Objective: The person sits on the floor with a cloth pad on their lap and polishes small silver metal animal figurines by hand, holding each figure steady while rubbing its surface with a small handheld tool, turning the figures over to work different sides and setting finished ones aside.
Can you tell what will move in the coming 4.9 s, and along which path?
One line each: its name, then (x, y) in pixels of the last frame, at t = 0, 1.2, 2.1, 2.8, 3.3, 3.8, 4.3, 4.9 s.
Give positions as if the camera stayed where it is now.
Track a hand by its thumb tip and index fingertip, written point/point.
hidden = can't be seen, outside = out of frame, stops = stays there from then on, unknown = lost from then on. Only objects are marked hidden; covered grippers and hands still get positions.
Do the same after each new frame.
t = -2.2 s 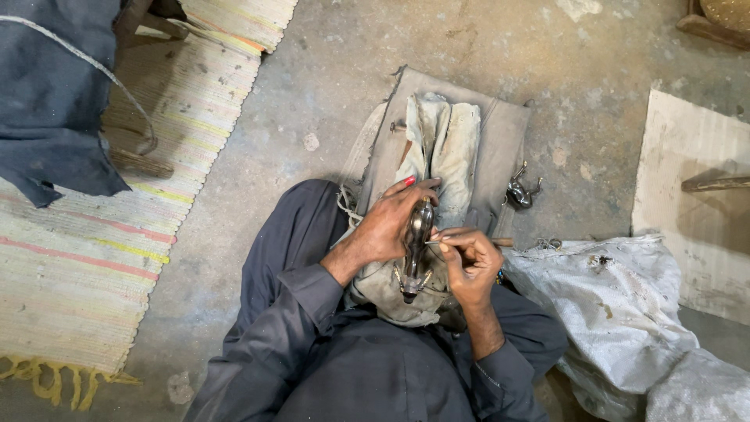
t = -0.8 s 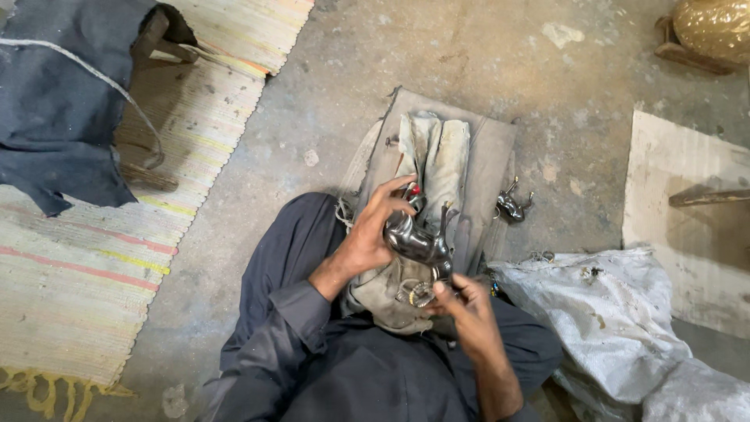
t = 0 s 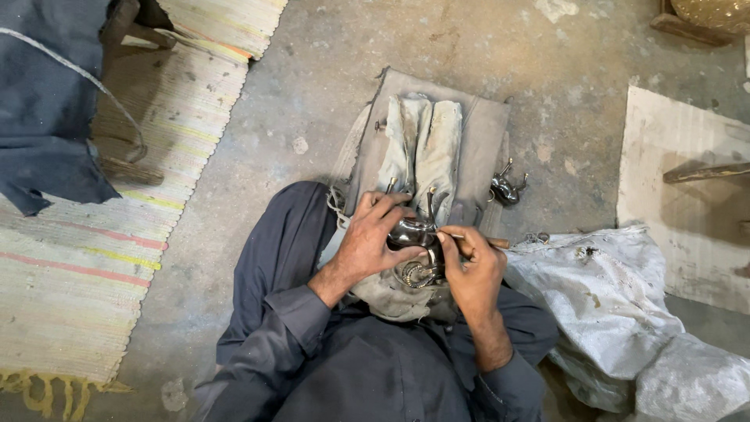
thin metal burnishing tool with wooden handle: (471, 239) (465, 240) (463, 235) (461, 247) (470, 243) (471, 258) (470, 259) (467, 266)
right hand: (443, 236)/(446, 230) (435, 238)/(439, 232) (432, 230)/(439, 227) (433, 243)/(437, 237) (444, 242)/(446, 235) (450, 249)/(458, 242) (448, 248)/(454, 242) (445, 254)/(449, 250)

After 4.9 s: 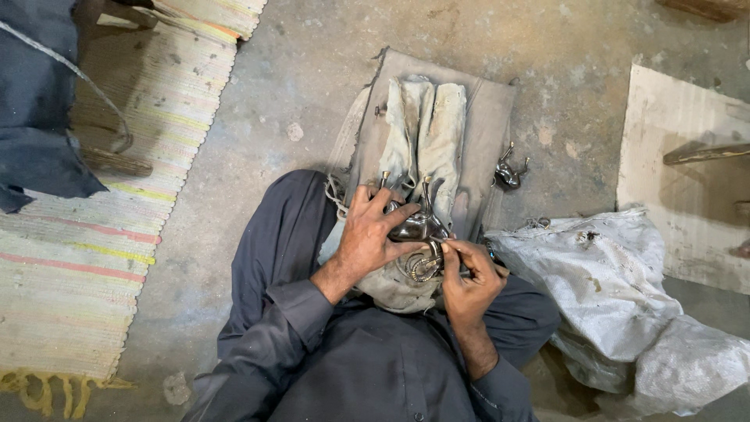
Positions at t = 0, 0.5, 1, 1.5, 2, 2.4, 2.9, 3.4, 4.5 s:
thin metal burnishing tool with wooden handle: (472, 257) (478, 250) (472, 254) (481, 227) (484, 223) (483, 226) (475, 216) (476, 223) (445, 222)
right hand: (449, 244)/(453, 240) (457, 239)/(462, 233) (446, 248)/(451, 244) (458, 230)/(459, 225) (459, 233)/(459, 228) (462, 240)/(459, 235) (450, 217)/(452, 212) (452, 226)/(451, 221) (420, 222)/(424, 212)

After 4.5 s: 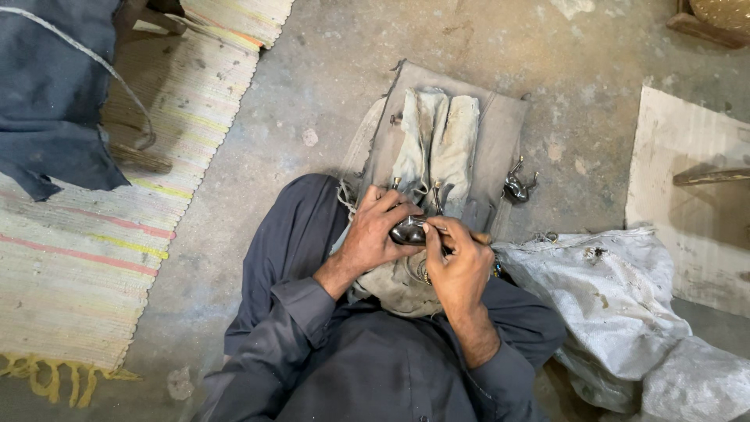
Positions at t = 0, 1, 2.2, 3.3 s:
thin metal burnishing tool with wooden handle: (454, 231) (448, 250) (455, 236) (482, 269)
right hand: (429, 230)/(434, 220) (422, 245)/(426, 238) (429, 232)/(434, 227) (444, 270)/(454, 264)

